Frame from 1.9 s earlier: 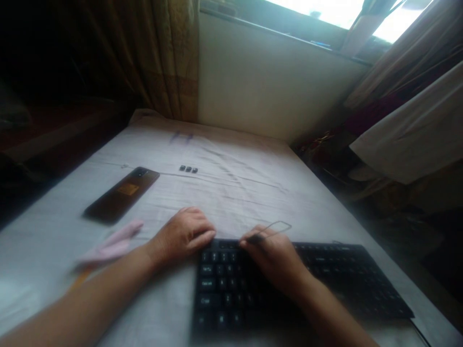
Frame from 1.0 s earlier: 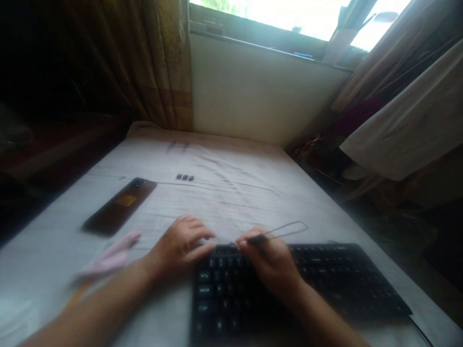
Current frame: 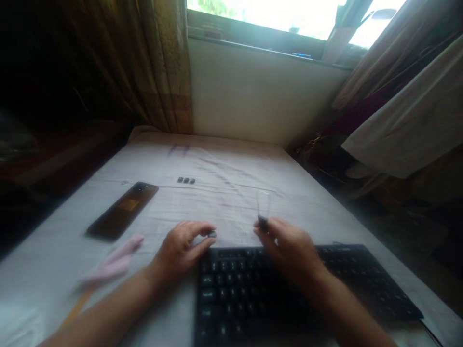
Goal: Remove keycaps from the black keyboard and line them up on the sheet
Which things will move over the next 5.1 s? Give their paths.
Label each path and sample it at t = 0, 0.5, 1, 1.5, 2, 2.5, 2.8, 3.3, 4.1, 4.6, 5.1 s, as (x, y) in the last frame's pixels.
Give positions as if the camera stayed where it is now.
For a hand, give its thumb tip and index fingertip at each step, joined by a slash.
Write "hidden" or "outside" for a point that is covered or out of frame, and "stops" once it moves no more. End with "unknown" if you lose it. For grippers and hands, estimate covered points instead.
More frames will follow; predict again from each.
wire keycap puller with black handle: (263, 223) (265, 234) (280, 243) (280, 243) hidden hidden hidden (265, 235) (290, 207) (278, 223) (264, 233)
black keycap: (212, 234) (211, 233) (214, 235) (214, 202) (199, 183) stops
left hand: (212, 241)/(214, 232) (207, 238)/(211, 234) (209, 239)/(213, 234) (198, 226)/(202, 213) (196, 225)/(201, 217) (196, 226)/(201, 218) (197, 225)/(202, 217) (199, 224)/(202, 219) (203, 224)/(204, 222) stops
right hand: (260, 231)/(256, 233) (274, 233)/(264, 232) (222, 240)/(218, 236) (218, 204)/(215, 205) (203, 183)/(200, 183) (202, 183)/(200, 183) (209, 185)/(207, 183) (262, 231)/(259, 226) (284, 225)/(282, 223) (263, 238)/(261, 237) (254, 245)/(252, 246)

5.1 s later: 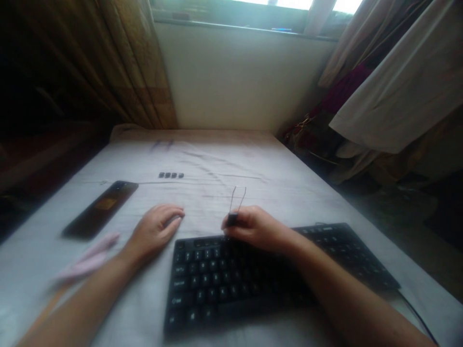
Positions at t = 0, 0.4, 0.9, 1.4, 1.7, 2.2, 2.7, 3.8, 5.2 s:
wire keycap puller with black handle: (232, 220) (223, 228) (224, 223) (232, 208) (228, 212) (227, 224) (225, 258) (219, 236) (219, 236)
black keycap: hidden hidden hidden (221, 236) (212, 235) (205, 235) (193, 224) (197, 198) (187, 176)
left hand: (180, 220)/(183, 217) (180, 220)/(184, 218) (189, 234)/(194, 237) (188, 233)/(192, 236) (203, 247)/(206, 234) (202, 242)/(204, 237) (192, 228)/(194, 223) (181, 219)/(186, 206) (173, 215)/(180, 207)
right hand: (226, 233)/(224, 234) (221, 237)/(226, 244) (222, 233)/(229, 240) (223, 219)/(228, 227) (218, 224)/(219, 234) (215, 229)/(207, 228) (218, 242)/(215, 245) (201, 202)/(198, 203) (200, 178)/(197, 180)

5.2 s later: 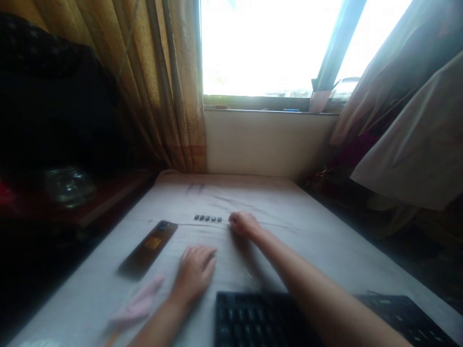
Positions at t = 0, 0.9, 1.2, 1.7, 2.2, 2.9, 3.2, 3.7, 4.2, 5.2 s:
wire keycap puller with black handle: (262, 291) (274, 283) (278, 280) (317, 255) (299, 263) (290, 279) (287, 283) (281, 285) (298, 268) (291, 310)
black keycap: hidden hidden hidden hidden hidden hidden hidden hidden (289, 292) (266, 304)
left hand: (212, 260)/(217, 252) (215, 260)/(219, 258) (216, 262)/(219, 258) (218, 263)/(219, 257) (219, 265)/(219, 257) (230, 283)/(231, 277) (230, 282)/(232, 279) (230, 283)/(232, 281) (230, 284)/(233, 282) (265, 313)/(262, 310)
right hand: (233, 222)/(229, 223) (258, 291)/(247, 271) (269, 269)/(257, 266) (313, 262)/(295, 249) (292, 283)/(292, 281) (286, 292)/(281, 294) (283, 294)/(279, 298) (282, 294)/(285, 301) (291, 279)/(292, 289) (283, 307)/(273, 305)

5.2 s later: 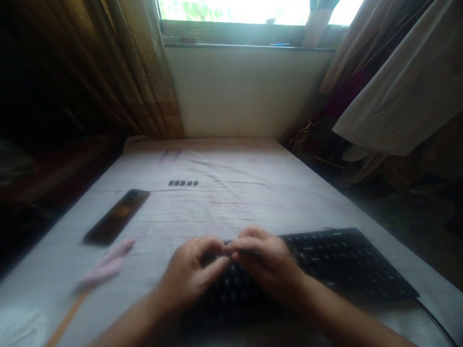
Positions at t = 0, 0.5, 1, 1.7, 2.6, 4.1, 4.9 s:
wire keycap puller with black handle: (250, 253) (240, 270) (236, 266) hidden (232, 251) hidden (273, 200)
black keycap: (225, 252) (214, 238) (222, 246) (222, 250) (200, 183) stops
left hand: (226, 258)/(224, 256) (212, 243)/(212, 237) (217, 248)/(217, 245) (223, 254)/(223, 253) (184, 218)/(190, 214) (186, 218)/(190, 216) (190, 220)/(192, 218)
right hand: (237, 253)/(228, 252) (235, 254)/(229, 252) (233, 251)/(231, 244) (231, 251)/(226, 253) (203, 184)/(202, 183) (235, 251)/(237, 255) (268, 219)/(267, 216)

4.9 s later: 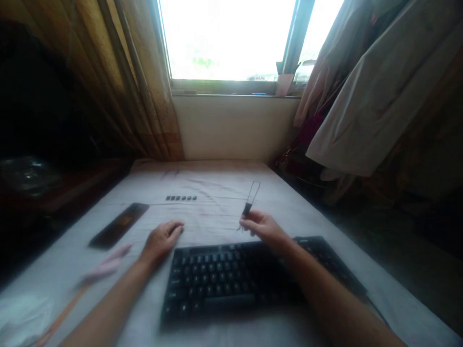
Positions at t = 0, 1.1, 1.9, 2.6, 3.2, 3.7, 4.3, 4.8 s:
wire keycap puller with black handle: (247, 209) (239, 236) (245, 224) (238, 230) (236, 242) (226, 271) (227, 263) (227, 263)
black keycap: hidden hidden (234, 241) (220, 245) (210, 241) (205, 238) (211, 246) (233, 207)
left hand: (181, 227)/(183, 227) (182, 230)/(185, 228) (194, 241)/(196, 249) (215, 257)/(217, 246) (210, 246)/(212, 239) (204, 242)/(205, 238) (211, 247)/(210, 248) (187, 222)/(190, 216)
right hand: (240, 222)/(241, 222) (231, 239)/(231, 243) (234, 228)/(236, 234) (224, 234)/(224, 241) (224, 239)/(216, 235) (223, 254)/(222, 258) (214, 247)/(211, 248) (236, 211)/(233, 210)

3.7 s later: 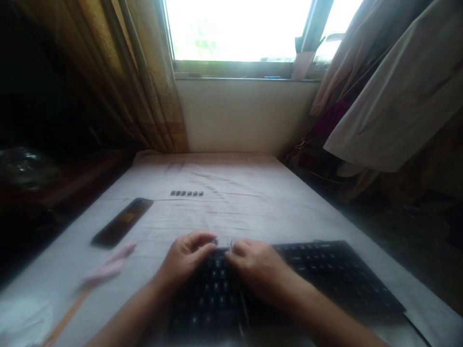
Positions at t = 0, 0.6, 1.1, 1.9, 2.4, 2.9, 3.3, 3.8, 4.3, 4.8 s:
wire keycap puller with black handle: (234, 273) (236, 263) stops
black keycap: (214, 241) (223, 253) (245, 206) (258, 187) (259, 186) (260, 184) (258, 183) (232, 182) (225, 182) (206, 193)
left hand: (213, 246)/(214, 240) (223, 254)/(221, 254) (193, 222)/(197, 215) (184, 224)/(181, 211) (184, 224)/(181, 211) (184, 225)/(180, 211) (185, 227)/(180, 212) (185, 228)/(182, 213) (174, 201)/(176, 198) (174, 197)/(176, 190)
right hand: (235, 260)/(234, 264) (227, 255)/(222, 255) (249, 211)/(244, 210) (260, 187)/(259, 188) (260, 185)/(259, 187) (261, 184)/(260, 186) (258, 183)/(258, 184) (233, 182)/(232, 182) (227, 184)/(226, 183) (209, 193)/(207, 194)

